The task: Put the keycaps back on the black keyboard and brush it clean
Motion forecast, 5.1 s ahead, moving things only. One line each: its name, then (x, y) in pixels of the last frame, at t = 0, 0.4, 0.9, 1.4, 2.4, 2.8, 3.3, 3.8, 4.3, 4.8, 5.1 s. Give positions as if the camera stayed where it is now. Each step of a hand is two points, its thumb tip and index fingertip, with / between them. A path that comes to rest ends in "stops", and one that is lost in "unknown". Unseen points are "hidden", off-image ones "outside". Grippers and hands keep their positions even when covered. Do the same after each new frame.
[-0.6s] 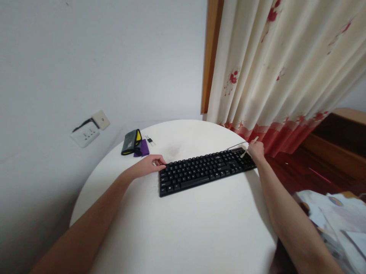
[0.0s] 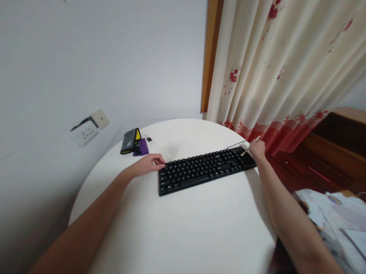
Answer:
cream-colored toothbrush: (250, 146) (256, 145) (252, 146) (235, 142) (175, 176) (178, 176) (178, 178) (196, 171) (186, 175) (202, 170) (205, 169)
right hand: (253, 140)/(251, 143) (259, 140)/(258, 142) (256, 139)/(253, 141) (237, 134)/(234, 138) (178, 174)/(181, 177) (181, 173)/(184, 176) (187, 174)/(188, 179) (200, 169)/(207, 171) (190, 173)/(198, 174) (205, 167)/(212, 168) (208, 166)/(215, 167)

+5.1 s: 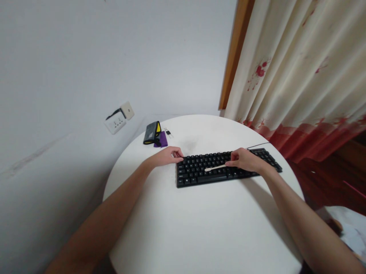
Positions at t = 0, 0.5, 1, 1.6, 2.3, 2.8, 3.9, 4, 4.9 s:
cream-colored toothbrush: (222, 166) (213, 168) (212, 168) (222, 166) (232, 165) (232, 165) (233, 165) (232, 165) (240, 164)
right hand: (227, 164)/(234, 166) (217, 165)/(225, 167) (215, 166)/(223, 167) (226, 164)/(234, 165) (235, 162)/(243, 163) (235, 162)/(243, 164) (236, 163)/(245, 164) (236, 163)/(245, 164) (243, 162)/(251, 163)

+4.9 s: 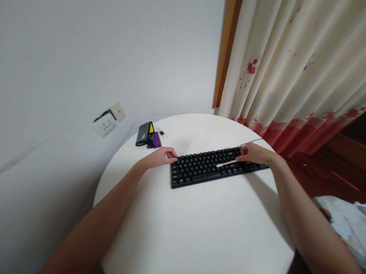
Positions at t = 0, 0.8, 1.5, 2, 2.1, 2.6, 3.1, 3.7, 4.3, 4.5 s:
cream-colored toothbrush: (234, 161) (232, 162) (233, 162) (229, 162) (228, 162) (237, 161) (235, 159) (227, 152) (247, 154) (253, 153)
right hand: (237, 160)/(244, 160) (235, 160)/(243, 161) (236, 161)/(245, 162) (233, 161)/(242, 162) (231, 161)/(240, 162) (240, 159)/(249, 160) (239, 156)/(245, 156) (229, 139)/(230, 146) (258, 141)/(253, 149) (263, 142)/(259, 150)

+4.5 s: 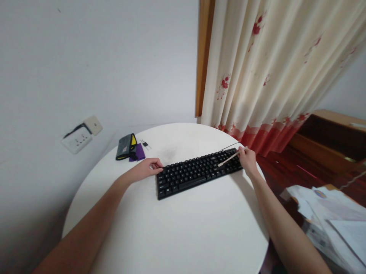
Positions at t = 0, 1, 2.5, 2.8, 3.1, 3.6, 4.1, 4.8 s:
cream-colored toothbrush: (233, 156) (252, 154) (255, 154) (257, 154) (260, 155) (246, 149) (172, 184) (186, 180)
right hand: (239, 146)/(237, 153) (265, 148)/(257, 151) (268, 149)/(259, 151) (270, 151)/(261, 152) (272, 151)/(262, 150) (261, 142)/(254, 149) (181, 170)/(184, 178) (192, 170)/(195, 178)

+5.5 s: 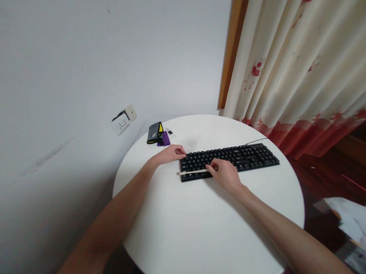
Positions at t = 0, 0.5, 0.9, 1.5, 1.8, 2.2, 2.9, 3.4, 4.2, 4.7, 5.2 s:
cream-colored toothbrush: (200, 170) (215, 167) (224, 165) (218, 166) stops
right hand: (208, 166)/(212, 172) (221, 161)/(225, 166) (229, 159)/(234, 164) (224, 160)/(229, 165) stops

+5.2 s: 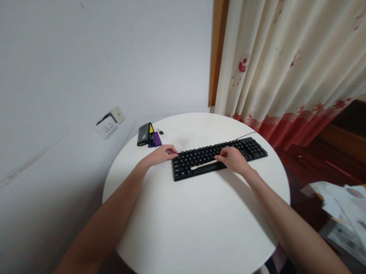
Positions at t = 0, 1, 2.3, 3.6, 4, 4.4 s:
cream-colored toothbrush: (211, 162) (217, 161) (219, 160) stops
right hand: (216, 156)/(221, 160) (221, 155)/(227, 159) (223, 155)/(228, 159) stops

